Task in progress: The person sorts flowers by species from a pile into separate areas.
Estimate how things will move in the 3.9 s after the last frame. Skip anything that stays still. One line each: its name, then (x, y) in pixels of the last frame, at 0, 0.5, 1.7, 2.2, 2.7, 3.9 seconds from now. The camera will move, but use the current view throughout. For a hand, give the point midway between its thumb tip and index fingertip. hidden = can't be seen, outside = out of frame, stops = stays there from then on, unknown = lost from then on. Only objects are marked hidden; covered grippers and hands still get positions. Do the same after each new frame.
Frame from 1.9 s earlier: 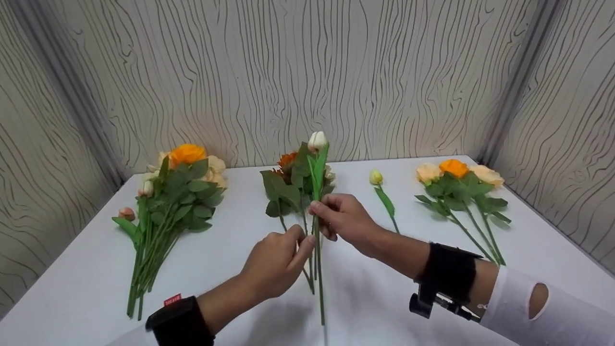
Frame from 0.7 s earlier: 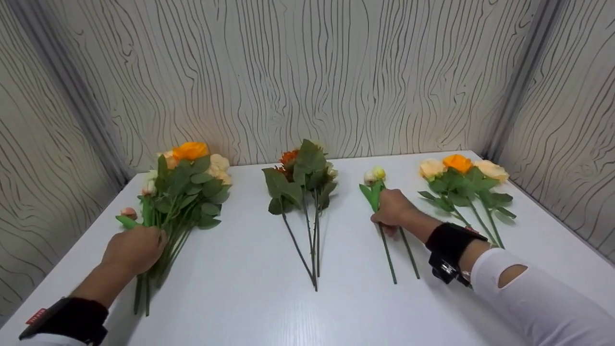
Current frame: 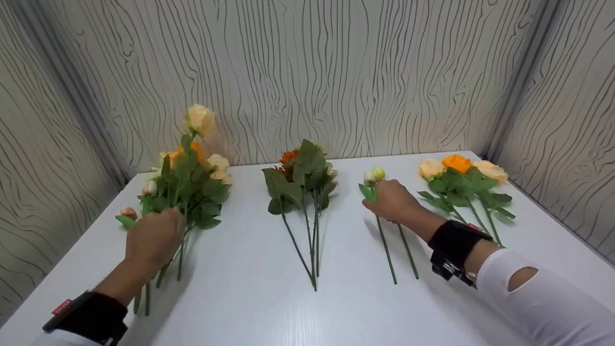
peach rose: (184, 183) (297, 186) (431, 160) (452, 183) (472, 205) (472, 205)
large orange rose: (179, 203) (179, 203) (179, 203) (196, 210) (200, 184) (331, 199)
left hand: (186, 232) (285, 246) (198, 243) (196, 260) (208, 236) (327, 273)
right hand: (377, 215) (311, 229) (439, 191) unknown

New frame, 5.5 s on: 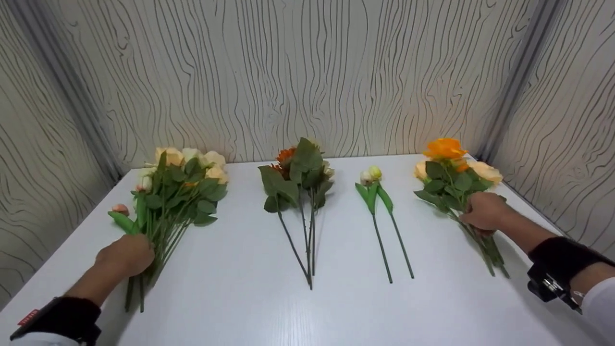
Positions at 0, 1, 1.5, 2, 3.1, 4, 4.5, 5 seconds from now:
peach rose with bent stem: (161, 206) (155, 211) (154, 190) (261, 179) (422, 171) (478, 202) stops
white tulip with two leaves: hidden hidden hidden hidden hidden hidden (135, 217) (192, 199)
left hand: (153, 262) (173, 252) (175, 229) (264, 239) (218, 232) unknown
right hand: (472, 230) (469, 228) (460, 218) (370, 227) (419, 198) (480, 220) (481, 212) (464, 212)

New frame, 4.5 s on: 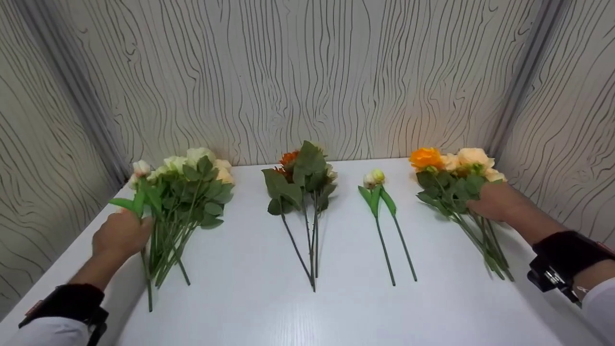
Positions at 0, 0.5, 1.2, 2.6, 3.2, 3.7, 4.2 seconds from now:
white tulip with two leaves: (142, 219) (198, 202) (328, 221) (388, 196) (392, 224) stops
pale pink tulip: hidden (180, 226) (180, 226) (180, 226) (176, 226) (204, 198) (300, 224)
left hand: (151, 235) (205, 221) (336, 247) (232, 247) (186, 254) (214, 233) (305, 258)
right hand: (484, 216) (467, 215) (333, 228) (393, 226) (403, 252) (389, 237) (328, 254)

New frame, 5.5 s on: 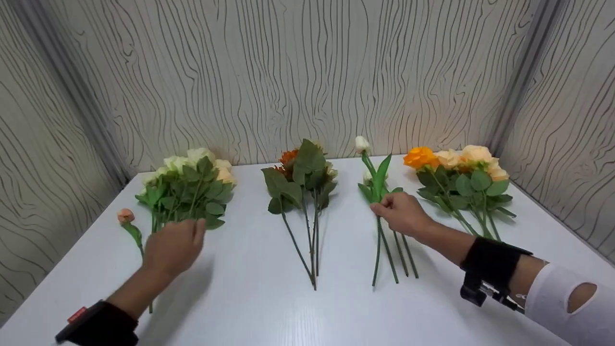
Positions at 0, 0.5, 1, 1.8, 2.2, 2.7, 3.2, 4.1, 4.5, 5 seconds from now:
pale pink tulip: (379, 209) (396, 223) (396, 226) (396, 226) (396, 226) (396, 226) (396, 226) hidden hidden hidden
pink tulip: (143, 254) (144, 255) (147, 232) (286, 229) (319, 238) (333, 230) (377, 205) (387, 222) (390, 211) (391, 215)
left hand: (206, 242) (154, 266) (162, 241) (294, 249) (325, 262) (299, 257) (195, 239) (180, 248) stops
right hand: (382, 219) (403, 229) (401, 225) (339, 240) (324, 248) (336, 234) (381, 210) (400, 226) (400, 218) (396, 227)

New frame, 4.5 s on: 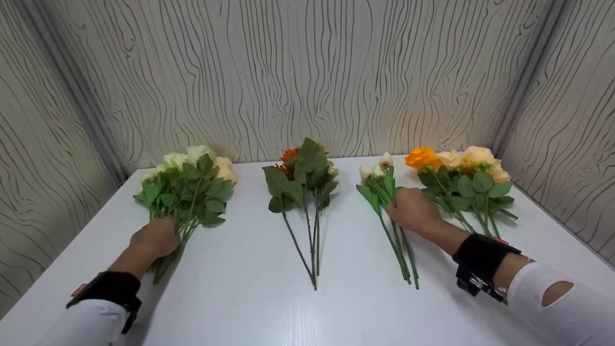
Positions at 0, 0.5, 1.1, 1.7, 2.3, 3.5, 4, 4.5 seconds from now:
greenish white rose: (194, 201) (188, 202) (194, 204) (236, 182) (333, 198) (438, 147) (456, 174) (472, 199)
white tulip with long leaf: hidden hidden hidden hidden (150, 220) (150, 220) (149, 221) (150, 196)
left hand: (181, 243) (181, 247) (200, 243) (243, 223) (329, 253) (164, 226) (153, 245) (157, 220)
right hand: (402, 218) (397, 228) (393, 225) (361, 224) (327, 237) (435, 183) unknown

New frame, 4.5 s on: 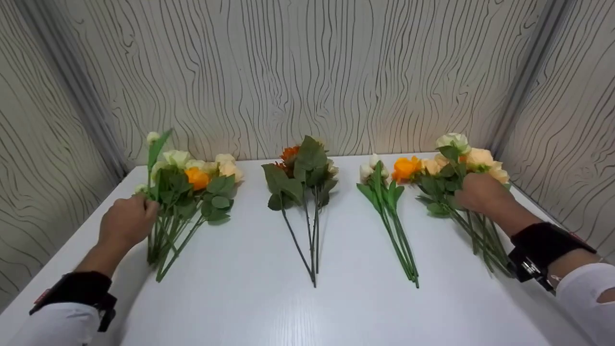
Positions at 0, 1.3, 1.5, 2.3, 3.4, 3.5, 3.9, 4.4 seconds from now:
white tulip with long leaf: (150, 192) (283, 197) (292, 196) (337, 211) (394, 215) (394, 219) stops
left hand: (156, 217) (275, 243) (285, 243) (336, 269) unknown
right hand: (471, 206) (450, 225) unknown

